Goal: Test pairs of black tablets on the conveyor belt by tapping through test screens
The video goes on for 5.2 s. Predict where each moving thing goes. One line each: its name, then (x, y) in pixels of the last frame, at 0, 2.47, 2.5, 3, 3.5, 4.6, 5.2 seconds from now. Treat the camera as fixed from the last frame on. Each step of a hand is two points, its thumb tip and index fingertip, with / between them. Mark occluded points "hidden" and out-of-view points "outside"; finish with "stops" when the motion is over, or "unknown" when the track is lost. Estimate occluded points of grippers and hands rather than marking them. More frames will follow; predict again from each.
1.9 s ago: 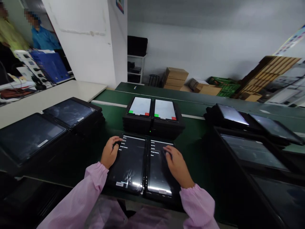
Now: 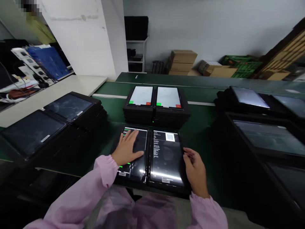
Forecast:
left hand: (141, 151)/(138, 132) (118, 144)/(121, 136) (118, 143)/(121, 136) (119, 142)/(121, 135) (123, 140)/(121, 133) (119, 145)/(123, 136) (116, 139)/(120, 136)

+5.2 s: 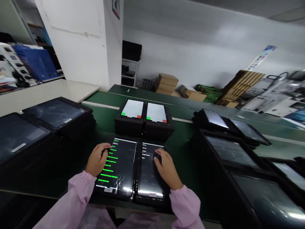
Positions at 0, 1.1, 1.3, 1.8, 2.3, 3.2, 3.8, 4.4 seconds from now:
black tray holding two tablets: (137, 169) (137, 169) (137, 169) (137, 169) (137, 169) (137, 169) (137, 170) (146, 118)
left hand: (106, 150)/(111, 146) (107, 151)/(109, 142) (108, 151)/(109, 142) (109, 149)/(110, 142) (107, 150)/(112, 147) (108, 148)/(108, 140) (89, 179)/(91, 165) (98, 120)/(102, 115)
right hand: (157, 157)/(155, 150) (165, 162)/(170, 154) (167, 161)/(170, 154) (158, 156)/(156, 148) (170, 159)/(171, 154) (176, 159)/(174, 155) (179, 192)/(173, 191) (192, 129)/(182, 134)

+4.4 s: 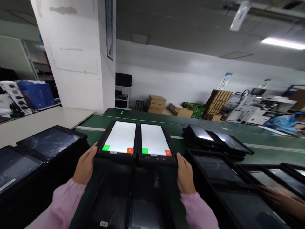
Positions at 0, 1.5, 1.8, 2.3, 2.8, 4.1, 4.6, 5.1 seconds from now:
black tray holding two tablets: (138, 141) (142, 129) stops
left hand: (96, 146)/(100, 141) (136, 163)/(140, 158) (135, 161)/(139, 156) (135, 164)/(140, 159) (135, 167)/(142, 161) (112, 184)/(109, 171) (114, 161)/(116, 164) (124, 182)/(125, 178)
right hand: (178, 148)/(172, 153) (152, 173)/(159, 166) (151, 173)/(159, 165) (153, 175)/(159, 166) (156, 178)/(158, 171) (160, 189)/(163, 182) (158, 166)/(154, 167) (160, 167)/(157, 166)

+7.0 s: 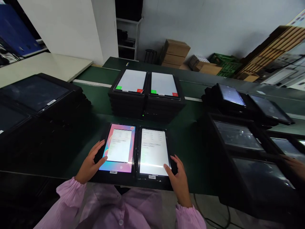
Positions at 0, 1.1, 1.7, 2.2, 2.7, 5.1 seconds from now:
left hand: (107, 156)/(104, 142) (108, 157)/(104, 144) (108, 152)/(103, 140) (107, 161)/(104, 147) (123, 172)/(122, 157) (104, 128)/(109, 128)
right hand: (166, 164)/(170, 157) (163, 160)/(170, 158) (164, 159)/(170, 157) (158, 167)/(163, 156) (156, 172)/(156, 161) unknown

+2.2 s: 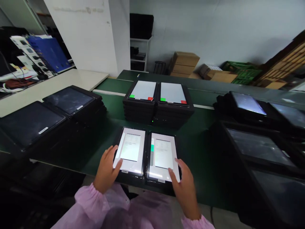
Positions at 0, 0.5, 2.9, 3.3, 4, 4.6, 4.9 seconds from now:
left hand: (121, 157)/(118, 145) (134, 169)/(134, 155) (119, 129)/(122, 129) (121, 124)/(123, 125) (165, 151)/(172, 149) (156, 150)/(162, 146) (150, 153)/(157, 148)
right hand: (168, 168)/(173, 159) (166, 172)/(166, 163) unknown

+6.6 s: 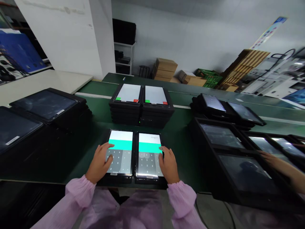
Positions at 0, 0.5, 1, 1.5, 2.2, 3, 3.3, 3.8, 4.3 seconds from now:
left hand: (111, 155)/(114, 146) (100, 157)/(99, 148) (121, 157)/(128, 149) (117, 156)/(123, 149) (118, 156)/(126, 149) (105, 167)/(111, 156) (97, 160)/(99, 152) (101, 159)/(101, 150) (103, 152)/(104, 142)
right hand: (160, 153)/(157, 147) (160, 153)/(159, 147) (134, 155)/(131, 148) (134, 154)/(130, 148) (132, 153)/(129, 147) (126, 158)/(122, 151) (129, 156)/(125, 149) (146, 149)/(144, 143) (149, 145)/(146, 140)

